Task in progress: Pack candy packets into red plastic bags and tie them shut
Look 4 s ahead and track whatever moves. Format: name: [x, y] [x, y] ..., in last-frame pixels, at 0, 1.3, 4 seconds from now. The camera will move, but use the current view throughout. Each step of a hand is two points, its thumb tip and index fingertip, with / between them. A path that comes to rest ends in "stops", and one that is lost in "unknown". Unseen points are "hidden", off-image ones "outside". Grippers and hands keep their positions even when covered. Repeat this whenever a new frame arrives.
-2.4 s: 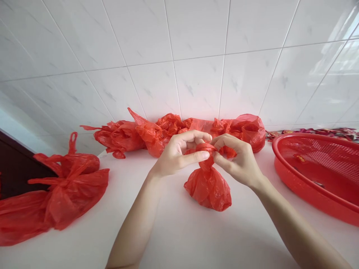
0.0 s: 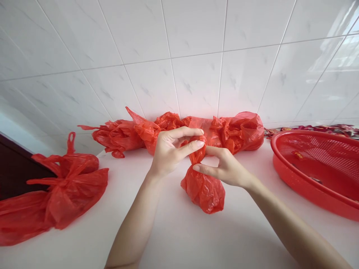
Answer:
small filled red plastic bag: [204, 187] [196, 199] [69, 168]
left hand: [205, 142]/[204, 134] [186, 129]/[182, 123] [97, 123]/[92, 116]
right hand: [194, 166]/[199, 165] [188, 182]/[200, 184] [240, 197]/[240, 201]

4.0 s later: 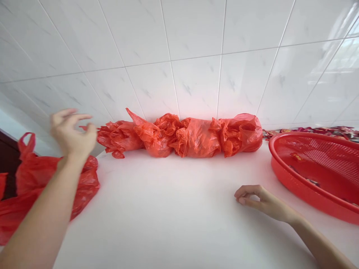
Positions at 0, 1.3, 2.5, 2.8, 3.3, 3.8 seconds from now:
red plastic bag: [222, 132] [224, 159] [226, 180] [220, 189] [211, 175] [206, 179]
left hand: [97, 125]/[93, 118] [201, 149]/[200, 158] [194, 172]/[194, 176] [199, 176]/[199, 180] [190, 173]/[189, 182] [186, 181]/[184, 194]
right hand: [237, 198]/[237, 202] [251, 176]/[257, 158] [249, 175]/[247, 169] [216, 192]/[207, 174] [245, 183]/[237, 185] [222, 187]/[221, 195]

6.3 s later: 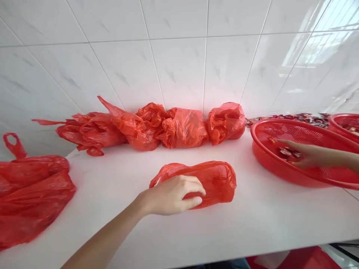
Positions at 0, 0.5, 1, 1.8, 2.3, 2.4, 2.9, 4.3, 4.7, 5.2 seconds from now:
red plastic bag: [201, 182] [198, 182] [195, 181] [197, 181] [199, 183] [199, 183] [194, 185] [194, 178] [194, 180] [193, 175]
handful of candy packets: hidden hidden [273, 142] [280, 139] [262, 128] [243, 138] [189, 174] [188, 179] stops
left hand: [199, 201]/[205, 202] [197, 204]/[203, 210] [195, 200]/[199, 208] [193, 198]/[199, 203] [174, 188]/[181, 185] [173, 187]/[178, 180] [167, 175]/[174, 160] [176, 172]/[178, 163] [189, 185]/[190, 172] [174, 186]/[183, 162]

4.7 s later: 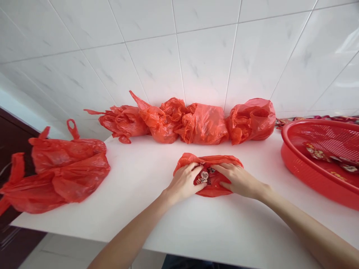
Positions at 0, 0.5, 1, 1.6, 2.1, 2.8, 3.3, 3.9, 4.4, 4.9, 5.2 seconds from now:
red plastic bag: [210, 176] [209, 172] [204, 165] [203, 165] [205, 165] [213, 164] [198, 150] [214, 147] [215, 164] [212, 170] [212, 170]
left hand: [204, 181]/[206, 168] [190, 179]/[200, 158] [188, 165]/[194, 156] [172, 154]/[173, 144] [175, 150]/[172, 139] [210, 114]/[206, 108] [193, 108]/[190, 99] [166, 111]/[161, 96] [200, 129]/[203, 105] [204, 131]/[215, 116] [205, 123]/[206, 111]
right hand: [222, 180]/[208, 170] [216, 187]/[209, 179] [219, 168]/[209, 162] [221, 175]/[215, 160] [232, 170]/[234, 174] [218, 122]/[212, 119] [203, 126]/[197, 133] [253, 91]/[250, 107] [212, 119]/[218, 131] [208, 147]/[212, 152] [204, 133]/[218, 150]

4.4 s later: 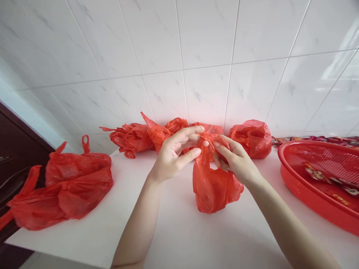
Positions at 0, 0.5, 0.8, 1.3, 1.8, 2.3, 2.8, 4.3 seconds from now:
red plastic bag: [215, 182] [212, 188] [213, 188] [215, 182] [216, 178] [214, 177] [209, 174] [198, 177]
left hand: [202, 150]/[205, 131] [205, 151]/[214, 139] [206, 144]/[207, 134] [210, 158]/[218, 155] [214, 147]/[217, 143] [217, 142]/[219, 153] [211, 137]/[212, 140] [186, 125]/[183, 134]
right hand: [212, 141]/[218, 152] [209, 165]/[212, 170] [205, 153]/[218, 168] [213, 142]/[213, 156] [211, 146]/[210, 154] [217, 142]/[207, 134] [219, 140]/[215, 137] [233, 135]/[236, 144]

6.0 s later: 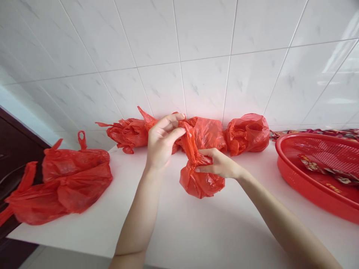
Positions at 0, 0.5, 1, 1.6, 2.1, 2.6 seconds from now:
red plastic bag: [201, 177] [200, 178] [207, 179] [207, 178] [195, 184] [193, 185]
left hand: [186, 128]/[185, 119] [192, 131]/[192, 120] [187, 131]/[190, 118] [190, 132]/[192, 122] [188, 129]/[187, 120] [186, 129]/[186, 120]

